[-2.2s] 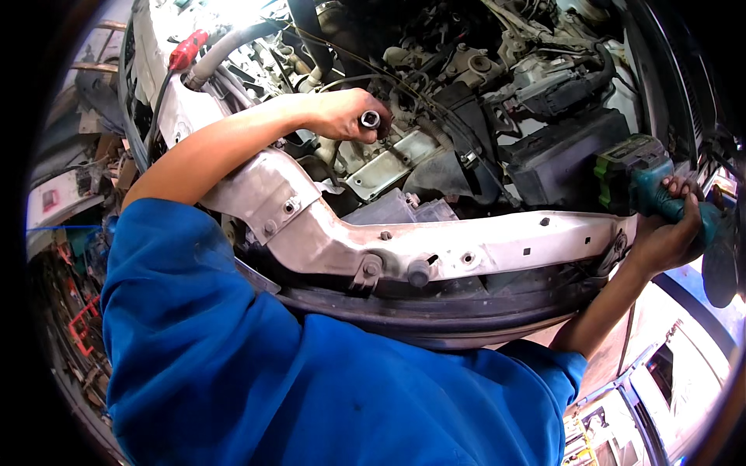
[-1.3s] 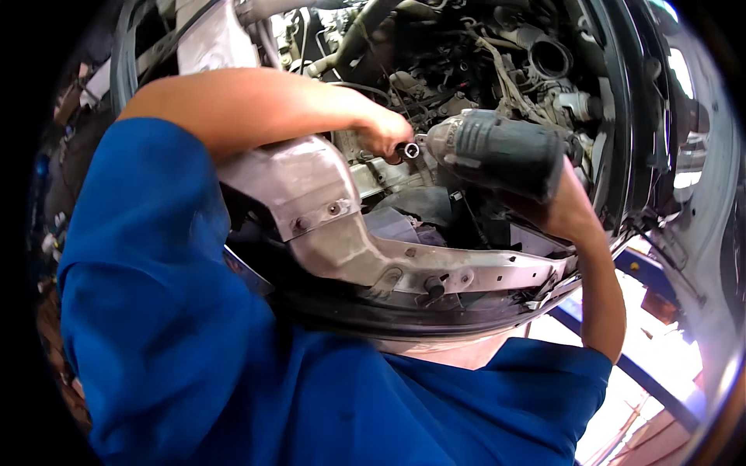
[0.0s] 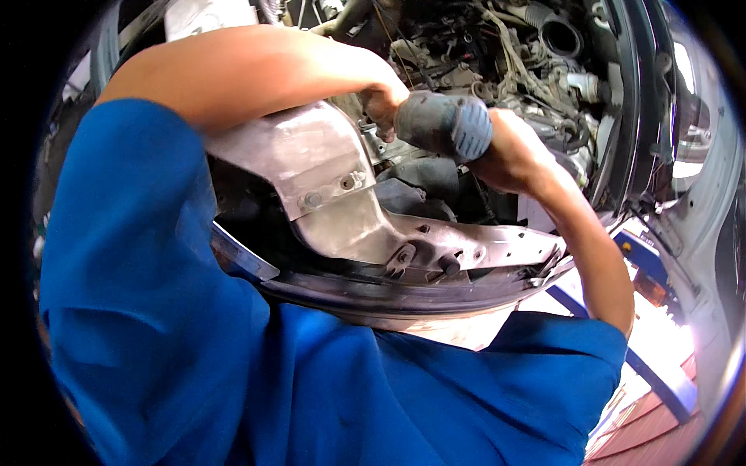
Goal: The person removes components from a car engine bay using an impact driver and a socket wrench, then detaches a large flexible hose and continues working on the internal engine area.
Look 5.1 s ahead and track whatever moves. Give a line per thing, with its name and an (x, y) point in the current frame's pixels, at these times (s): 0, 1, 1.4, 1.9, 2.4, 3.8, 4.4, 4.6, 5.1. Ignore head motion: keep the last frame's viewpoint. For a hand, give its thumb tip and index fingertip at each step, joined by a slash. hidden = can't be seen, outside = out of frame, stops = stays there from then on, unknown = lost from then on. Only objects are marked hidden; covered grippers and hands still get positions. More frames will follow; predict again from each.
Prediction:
teal cordless impact driver: (452, 128) (472, 127) (445, 130) (439, 122) (433, 126) (417, 127) (405, 111) (413, 131) (412, 151)
left hand: (386, 144)/(395, 141) (400, 143)/(412, 141) (378, 138)/(389, 137) (368, 139)/(377, 133) (365, 146)/(372, 133) (349, 107)/(351, 101) (323, 85)/(323, 80) (323, 85)/(326, 78) (323, 93)/(333, 81)
right hand: (465, 150)/(461, 138) (480, 154)/(490, 143) (477, 152)/(473, 144) (482, 146)/(470, 132) (474, 154)/(459, 140) (462, 160)/(450, 144) (449, 156)/(442, 142) (453, 164)/(446, 150) (454, 175)/(444, 160)

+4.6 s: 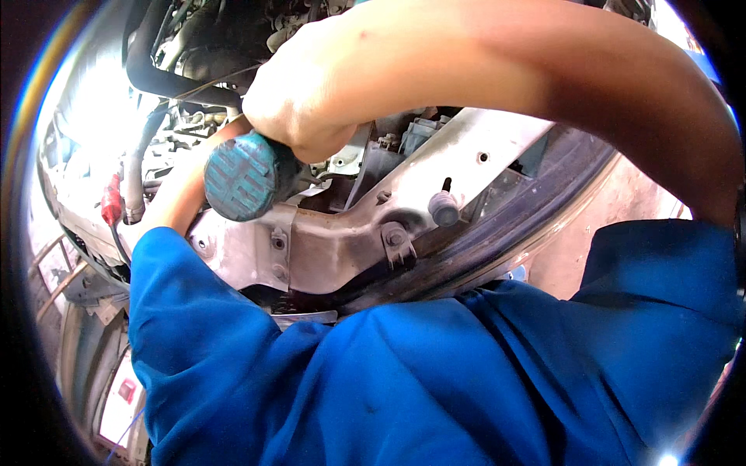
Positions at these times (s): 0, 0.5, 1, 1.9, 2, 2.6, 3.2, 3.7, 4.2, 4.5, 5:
teal cordless impact driver: (253, 172) (285, 170) (374, 165) (394, 148) (399, 151) (534, 68) hidden hidden hidden hidden hidden
long chrome socket extension bar: hidden hidden (313, 146) (316, 146) (313, 148) (344, 125) (344, 125) (344, 125) (344, 125) (344, 125) hidden
left hand: (286, 122)/(283, 114) (292, 126)/(288, 110) (326, 138)/(347, 104) (328, 142)/(340, 120) (330, 143)/(342, 126) (329, 144)/(338, 124) (323, 142)/(334, 124) (323, 140)/(343, 134) (332, 140)/(340, 106) (327, 144)/(336, 107) (330, 145)/(338, 121)
right hand: (326, 124)/(317, 114) (344, 126)/(332, 120) (384, 119)/(384, 114) (388, 107)/(390, 97) (391, 106)/(391, 97) (526, 32)/(505, 9) unknown

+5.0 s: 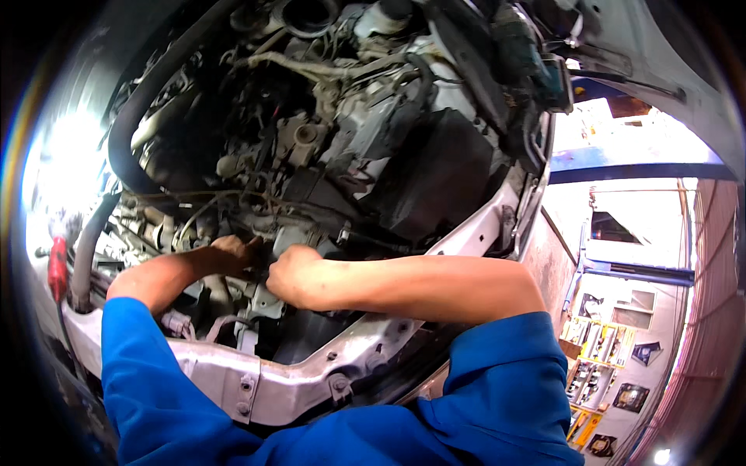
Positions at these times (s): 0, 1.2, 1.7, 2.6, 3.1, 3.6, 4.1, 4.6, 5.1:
long chrome socket extension bar: hidden (330, 157) (455, 105) (605, 195) (603, 213) (588, 206) (564, 188) (577, 206) (576, 209)
dirty ribbed metal bracket: hidden (224, 285) (424, 317) (601, 226) (602, 217) (584, 208) (532, 180) (492, 164) (504, 161)
left hand: (252, 278)/(261, 255) (263, 243)/(265, 218) (407, 159)/(402, 126) (497, 103)/(500, 94) (493, 100)/(508, 83) (504, 116)/(513, 97) (504, 161)/(470, 143) (476, 146)/(454, 129) (480, 147)/(467, 135)
right hand: (294, 291)/(292, 288) (359, 285)/(369, 273) (402, 233)/(413, 229) (562, 201)/(559, 201) (575, 210)/(565, 208) (560, 201)/(553, 200) (545, 194)/(532, 197) (566, 198)/(553, 199) (564, 198)/(552, 199)

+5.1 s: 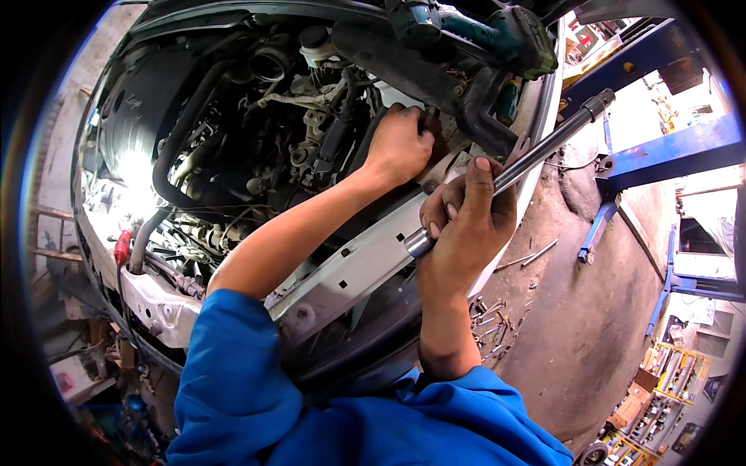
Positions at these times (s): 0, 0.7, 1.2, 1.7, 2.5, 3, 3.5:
long chrome socket extension bar: (515, 170) (520, 190) (530, 208) (558, 200) (581, 218) (589, 221) (586, 206)
dirty ribbed metal bracket: (441, 137) (433, 152) stops
left hand: (428, 131)/(419, 123) (242, 200)/(241, 201) (281, 271)/(283, 266) (274, 268)/(274, 267) (407, 150)/(406, 131) (444, 118)/(443, 98) (414, 112)/(417, 81)
right hand: (485, 158)/(474, 164) (487, 180)/(486, 163) (485, 207)/(505, 185) (493, 201)/(490, 190) (504, 211)/(499, 205) (492, 222)/(494, 212) (490, 217)/(483, 205)

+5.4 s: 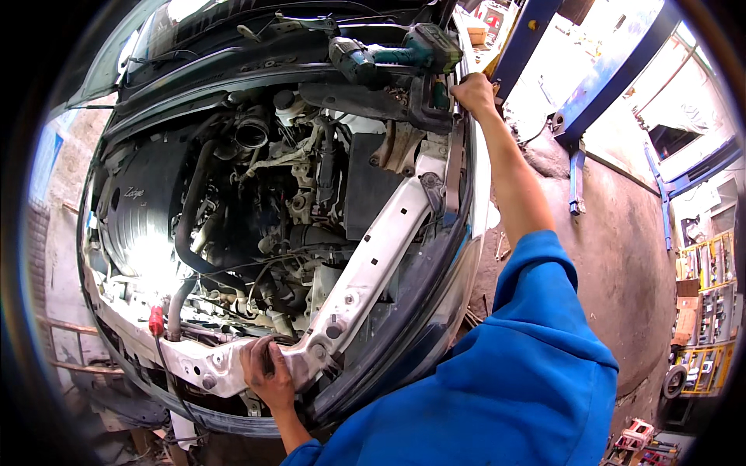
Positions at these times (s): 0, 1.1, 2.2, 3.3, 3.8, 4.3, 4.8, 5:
large curved black rubber hose: (189, 213) (189, 213) (189, 213) (189, 213) (189, 213) (189, 213) (197, 233) (197, 230)
left hand: (271, 347)/(269, 343) (268, 348)/(267, 345) (267, 349)/(265, 345) (290, 350)/(276, 340) (300, 359)/(286, 342) (219, 329)/(210, 320) (203, 240)/(185, 239) (205, 240)/(187, 236)
right hand: (451, 86)/(461, 88) (451, 88)/(461, 91) (447, 91)/(455, 89) (288, 293)/(291, 285) (231, 266)/(221, 237) (236, 269)/(217, 235) (230, 273)/(222, 235) (228, 274)/(218, 236)

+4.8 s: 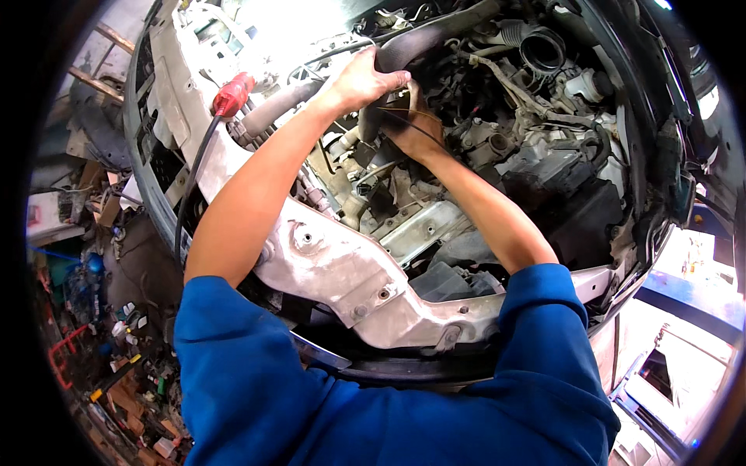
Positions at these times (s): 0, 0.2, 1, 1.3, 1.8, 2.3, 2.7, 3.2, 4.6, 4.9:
large curved black rubber hose: (399, 51) (405, 50) (404, 49) (398, 55) (392, 67) (398, 52) (398, 53) (379, 53) (401, 36) (388, 34)
thin black and yellow wires: (402, 118) (402, 118) (402, 118) (405, 119) (451, 71) (447, 68) (439, 71) (431, 65) (418, 90) (406, 106)
left hand: (416, 73)/(375, 41) (420, 76)/(382, 41) (402, 93)/(385, 46) (359, 110)/(353, 93) (402, 37)/(410, 14) (396, 26)/(396, 15) (395, 27)/(395, 18) (380, 21)/(380, 11) (375, 52)/(397, 19) (347, 74)/(371, 23)
right hand: (379, 120)/(410, 79) (380, 122)/(411, 79) (380, 125)/(414, 81) (384, 124)/(414, 80) (378, 136)/(402, 89) (379, 133)/(408, 85) (374, 144)/(404, 90) (368, 134)/(399, 82) (382, 156)/(389, 132) (416, 226)/(415, 200)

